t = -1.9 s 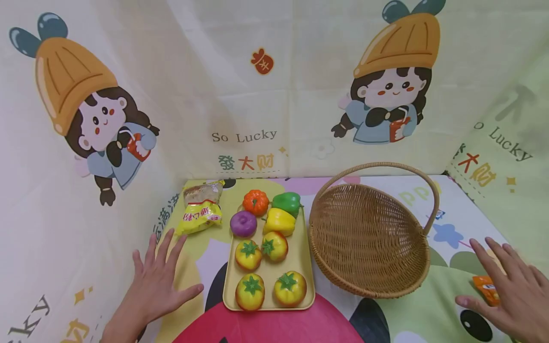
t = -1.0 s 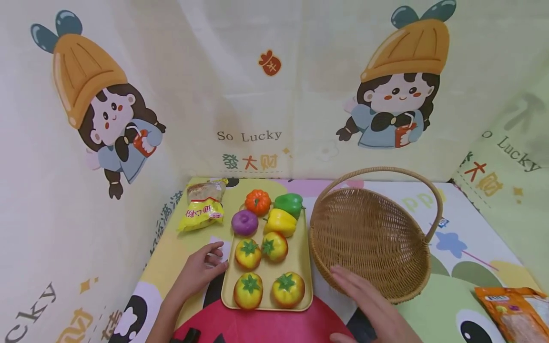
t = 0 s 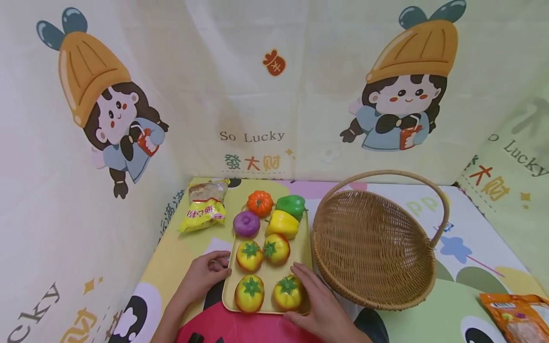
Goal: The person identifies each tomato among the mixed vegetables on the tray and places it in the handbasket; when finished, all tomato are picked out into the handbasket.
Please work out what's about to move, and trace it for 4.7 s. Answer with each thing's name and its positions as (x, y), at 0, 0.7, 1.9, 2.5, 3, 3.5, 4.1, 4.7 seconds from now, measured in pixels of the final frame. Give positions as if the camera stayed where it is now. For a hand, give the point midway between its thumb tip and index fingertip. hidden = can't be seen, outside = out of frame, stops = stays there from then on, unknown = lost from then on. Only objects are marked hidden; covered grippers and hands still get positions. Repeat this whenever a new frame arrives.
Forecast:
yellow-red toy tomato: (288, 293) (289, 293) (326, 283) (347, 235) (345, 225) (342, 228) stops
right hand: (287, 294) (286, 292) (323, 283) (345, 235) (342, 226) (342, 228) stops

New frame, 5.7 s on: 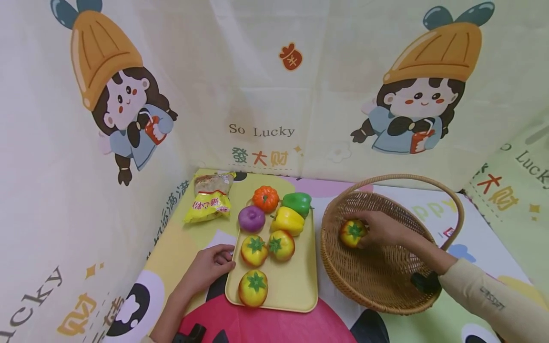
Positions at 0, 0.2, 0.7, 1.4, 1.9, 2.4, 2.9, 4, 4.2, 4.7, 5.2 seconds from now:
yellow-red toy tomato: (253, 288) (253, 288) (253, 288) (253, 288) (253, 288) (253, 288) (253, 288) (253, 288) (254, 289) (276, 285) (318, 286)
right hand: (353, 233) (353, 234) (354, 235) (355, 236) (365, 223) (317, 284) (264, 288) (252, 289) (253, 290) (278, 285) (318, 288)

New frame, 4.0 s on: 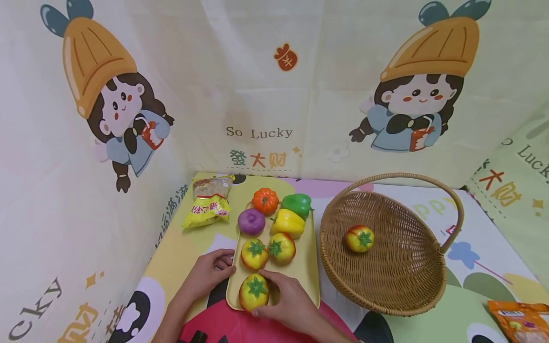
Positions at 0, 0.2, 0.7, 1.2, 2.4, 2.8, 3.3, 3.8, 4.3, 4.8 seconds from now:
yellow-red toy tomato: (254, 293) (254, 294) (276, 290) (318, 290) (347, 239) (344, 242) (342, 246) (343, 248) stops
right hand: (252, 294) (254, 295) (278, 290) (319, 292) (351, 239) (345, 242) (342, 245) (345, 248) stops

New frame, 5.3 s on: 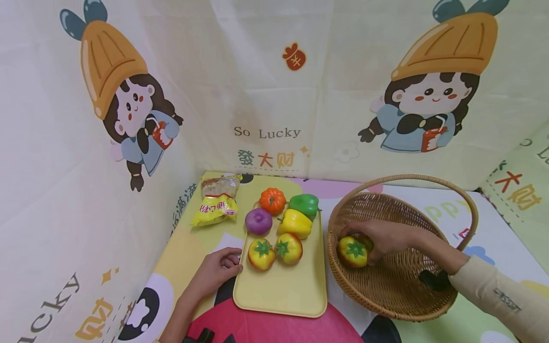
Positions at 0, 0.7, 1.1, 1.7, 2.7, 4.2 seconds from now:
right hand: (356, 253) (356, 254) (356, 255) (359, 254) (286, 275) (287, 253)

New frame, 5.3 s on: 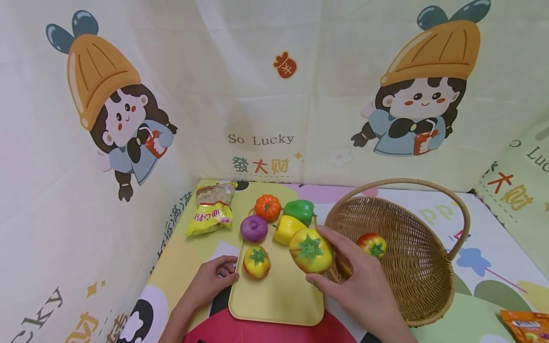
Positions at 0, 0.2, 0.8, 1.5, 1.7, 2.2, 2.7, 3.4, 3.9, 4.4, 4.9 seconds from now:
yellow-red toy tomato: (311, 251) (324, 247) (361, 236) (357, 232) (355, 232) (351, 229) (350, 232) stops
right hand: (311, 255) (324, 251) (363, 238) (358, 234) (356, 232) (354, 230) (353, 233) (350, 232) (350, 233) (350, 234) (352, 225)

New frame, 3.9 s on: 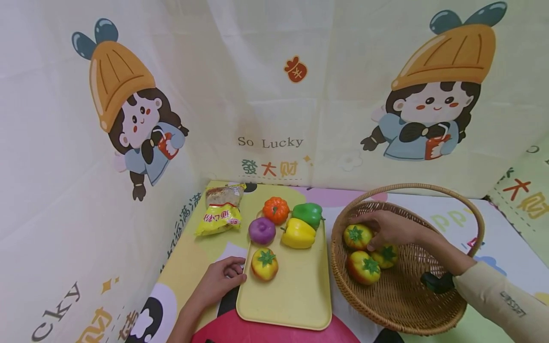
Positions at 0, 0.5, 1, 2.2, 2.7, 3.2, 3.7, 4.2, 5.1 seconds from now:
yellow-red toy tomato: (265, 264) (265, 264) (265, 264) (265, 264) (265, 262) (265, 263) (265, 260) (264, 258) (288, 266)
right hand: (359, 237) (359, 238) (361, 229) (270, 263) (262, 262) (259, 262) (260, 261) (258, 258) (281, 267)

